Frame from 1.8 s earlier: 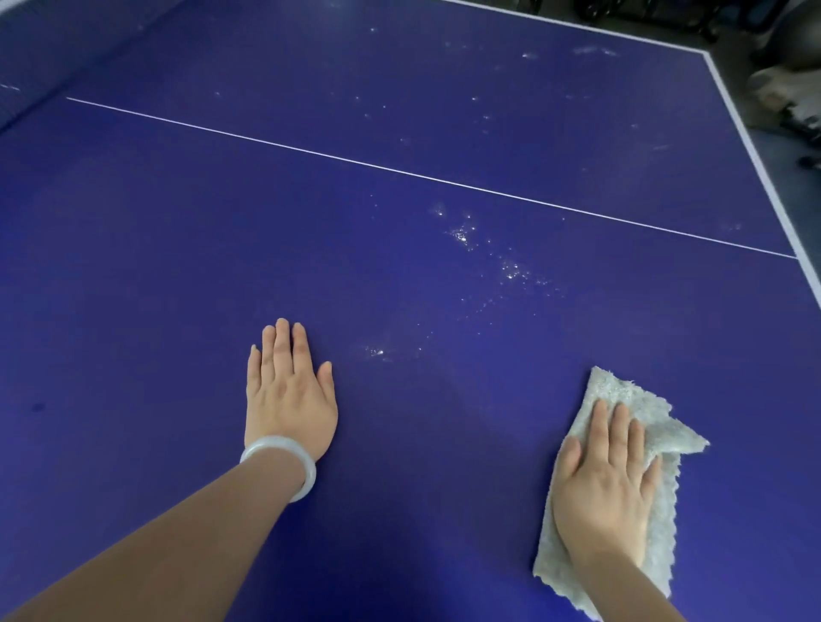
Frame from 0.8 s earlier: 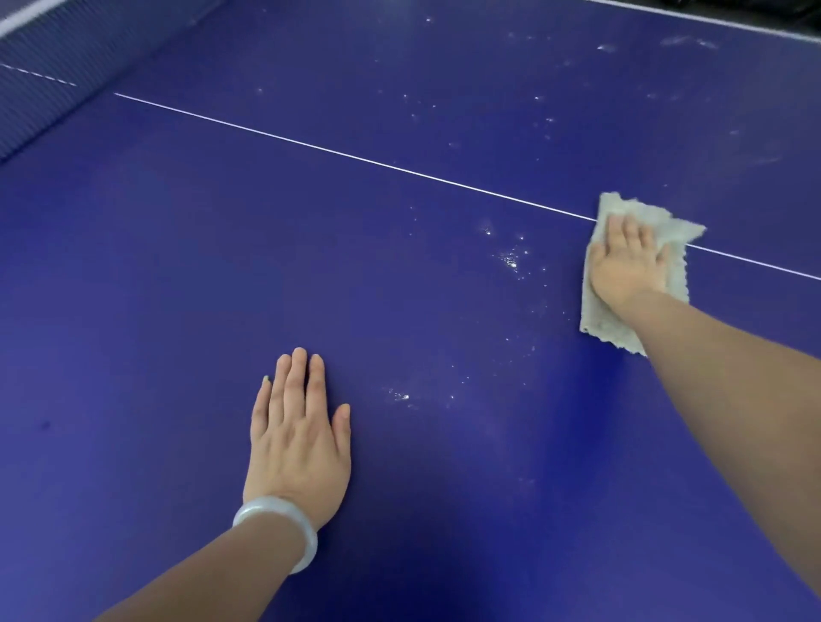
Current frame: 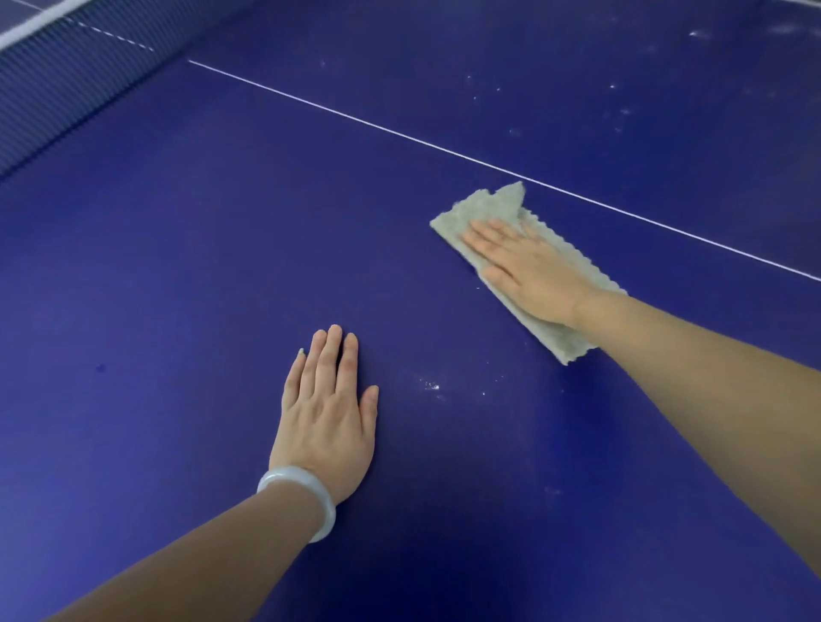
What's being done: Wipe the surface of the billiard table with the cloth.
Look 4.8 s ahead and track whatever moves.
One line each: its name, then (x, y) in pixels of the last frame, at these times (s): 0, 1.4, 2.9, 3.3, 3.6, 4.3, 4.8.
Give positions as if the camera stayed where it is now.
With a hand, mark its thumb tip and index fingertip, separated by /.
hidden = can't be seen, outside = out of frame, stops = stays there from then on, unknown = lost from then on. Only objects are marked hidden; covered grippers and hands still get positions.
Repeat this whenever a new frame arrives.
light grey cleaning cloth: (527, 268) (662, 426) (548, 482) (569, 465) (556, 548) (505, 534) outside
left hand: (368, 383)/(346, 333) (369, 386)/(344, 338) (359, 383)/(342, 333) (270, 474)/(278, 412) (257, 498)/(265, 433) (254, 495)/(266, 427) (250, 499)/(267, 427)
right hand: (488, 265)/(470, 230) (617, 384)/(634, 338) (503, 440)/(512, 386) (526, 417)/(550, 371) (513, 498)/(527, 436) (456, 504)/(448, 443) (428, 616)/(426, 533)

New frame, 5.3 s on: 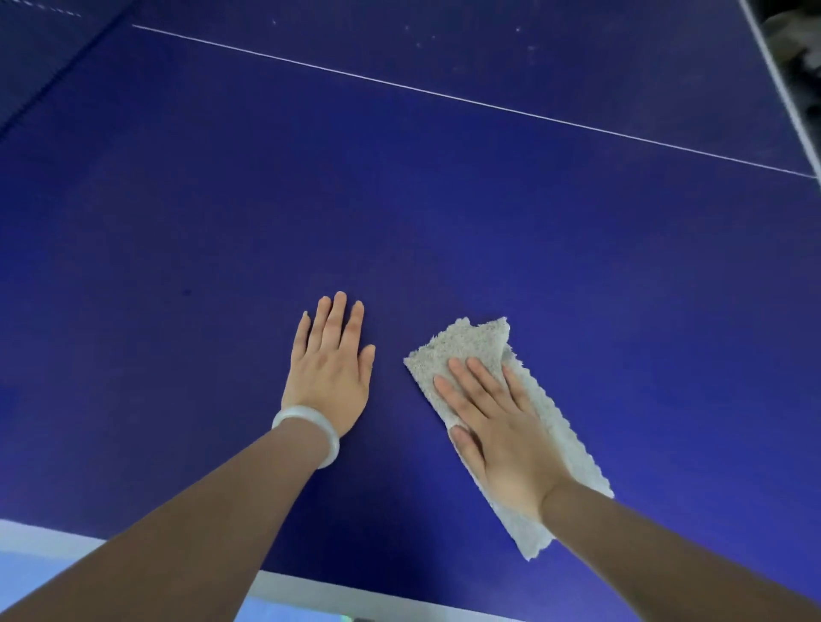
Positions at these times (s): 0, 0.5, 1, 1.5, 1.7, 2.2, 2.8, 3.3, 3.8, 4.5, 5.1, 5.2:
light grey cleaning cloth: (502, 430) (506, 451) (547, 489) (566, 514) (427, 531) (523, 567) (421, 537) (309, 417) (231, 509) (536, 561) (661, 598) outside
left hand: (366, 343)/(353, 304) (298, 451)/(281, 396) (292, 447)/(284, 394) (287, 446)/(281, 394) (285, 444)/(280, 395) (288, 449)/(280, 396) (108, 439)/(86, 389) (63, 440)/(17, 392) (72, 445)/(34, 389) (387, 517)/(334, 432) (408, 537)/(339, 430) (424, 535)/(359, 432)
right hand: (460, 423)/(447, 377) (456, 429)/(453, 380) (501, 450)/(518, 401) (522, 475)/(545, 425) (378, 503)/(395, 443) (486, 536)/(529, 493) (384, 503)/(428, 459) (266, 394)/(281, 347) (173, 508)/(204, 443) (494, 526)/(521, 476) (617, 562)/(642, 509) (695, 575)/(728, 534)

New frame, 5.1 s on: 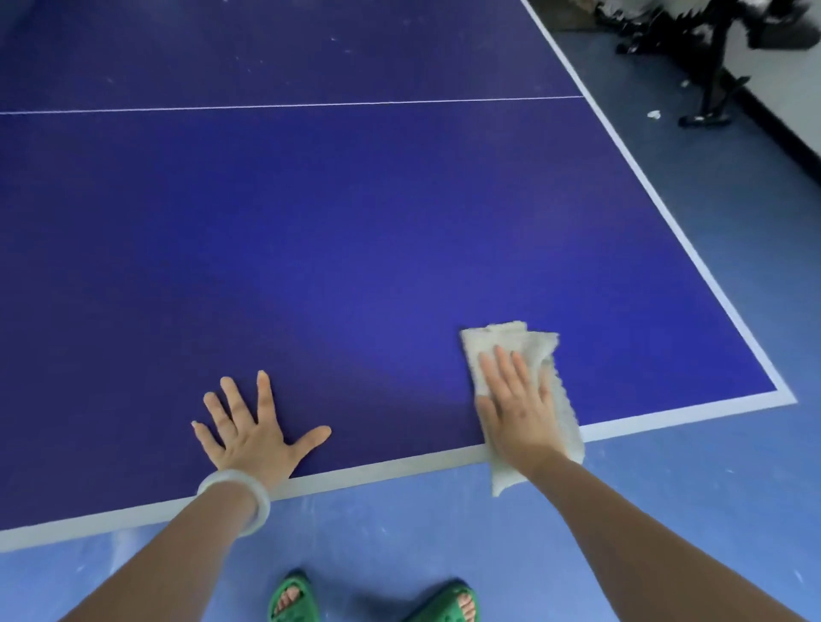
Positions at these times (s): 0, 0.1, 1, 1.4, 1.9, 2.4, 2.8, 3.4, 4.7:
light grey cleaning cloth: (520, 401) (578, 401) (732, 394) (714, 412) (722, 463) outside outside outside (676, 43)
left hand: (326, 422)/(254, 372) (337, 415)/(272, 369) (562, 395)/(499, 333) (563, 396)/(501, 333) (609, 388)/(577, 354) outside outside outside (632, 48)/(612, 55)
right hand: (488, 392)/(494, 350) (544, 382)/(558, 347) (700, 371)/(724, 352) (692, 396)/(718, 380) (741, 434)/(728, 427) outside outside outside (661, 26)/(654, 29)

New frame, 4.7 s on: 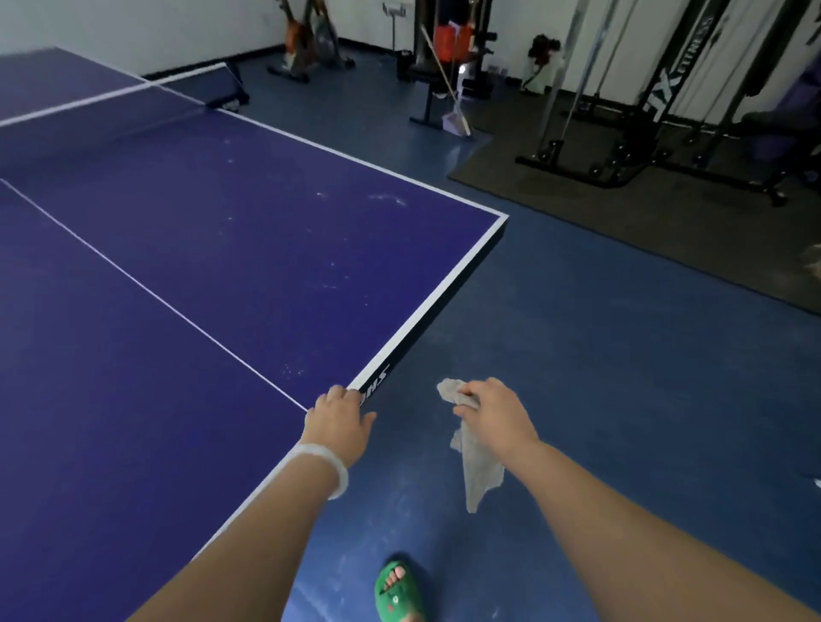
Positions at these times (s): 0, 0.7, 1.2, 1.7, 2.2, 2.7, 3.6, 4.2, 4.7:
light grey cleaning cloth: (475, 445) (349, 362) (323, 375) (311, 365) (299, 362) (303, 366) (307, 355) (341, 319) (370, 305)
left hand: (370, 407)/(357, 396) (261, 429)/(216, 432) (250, 420)/(208, 424) (247, 417)/(207, 423) (246, 417)/(207, 425) (247, 417)/(207, 424) (245, 417)/(207, 425) (252, 407)/(222, 421) (312, 337)/(279, 348)
right hand: (458, 406)/(457, 402) (330, 357)/(318, 343) (315, 389)/(292, 360) (291, 391)/(269, 366) (281, 384)/(259, 363) (283, 373)/(259, 354) (277, 367)/(260, 344) (318, 326)/(301, 311) (356, 321)/(332, 311)

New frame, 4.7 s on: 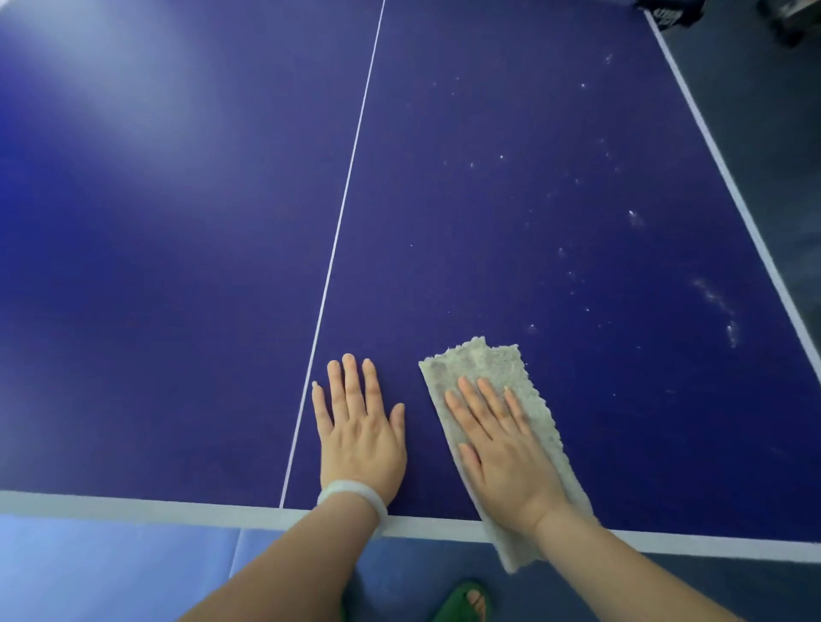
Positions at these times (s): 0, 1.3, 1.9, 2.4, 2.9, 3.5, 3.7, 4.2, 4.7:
light grey cleaning cloth: (503, 446) (576, 363) (515, 411) (578, 450) (626, 484) (642, 436) (716, 414) (732, 442) (667, 416)
left hand: (394, 403)/(360, 367) (393, 402)/(362, 361) (392, 402)/(361, 362) (389, 402)/(359, 368) (516, 397)/(467, 358) (513, 397)/(466, 357) (509, 395)/(466, 357) (506, 394)/(465, 357) (503, 392)/(464, 363)
right hand: (465, 441)/(456, 392) (551, 337)/(569, 305) (484, 383)/(507, 345) (540, 426)/(547, 380) (586, 472)/(581, 424) (607, 424)/(593, 380) (691, 383)/(704, 350) (702, 414)/(707, 376) (633, 392)/(634, 352)

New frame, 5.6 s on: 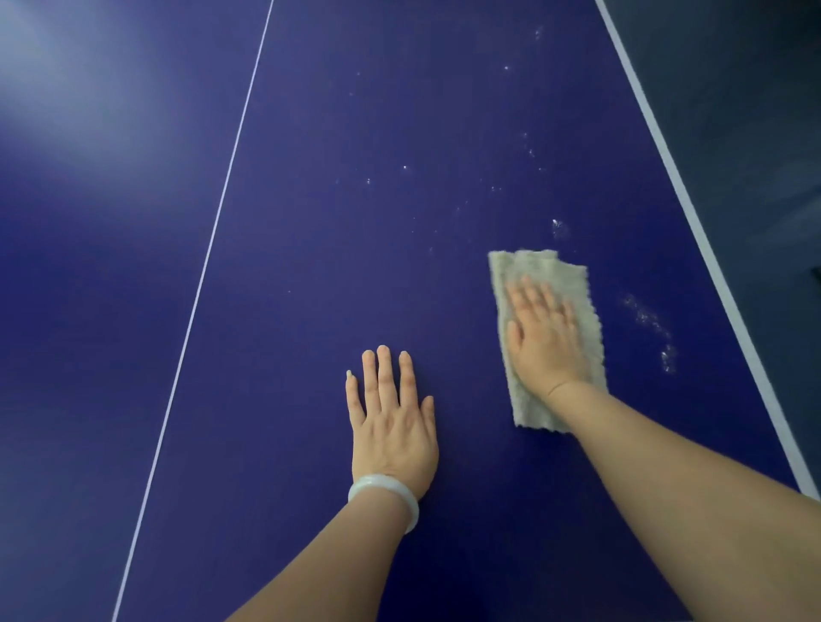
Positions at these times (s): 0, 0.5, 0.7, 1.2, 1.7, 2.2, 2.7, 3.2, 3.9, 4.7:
light grey cleaning cloth: (546, 337) (612, 404) (581, 421) (680, 477) (732, 520) (765, 535) (718, 504) (649, 477) (637, 375) (701, 336)
left hand: (424, 396)/(397, 360) (424, 397)/(396, 358) (424, 394)/(396, 355) (461, 411)/(437, 369) (548, 447)/(506, 404) (541, 445)/(502, 404) stops
right hand: (519, 319)/(521, 280) (581, 380)/(587, 338) (554, 388)/(577, 349) (639, 453)/(639, 401) (690, 521)/(663, 466) (717, 533)/(691, 477) (669, 494)/(654, 441) (601, 468)/(589, 414) (611, 365)/(597, 322) (671, 320)/(664, 283)

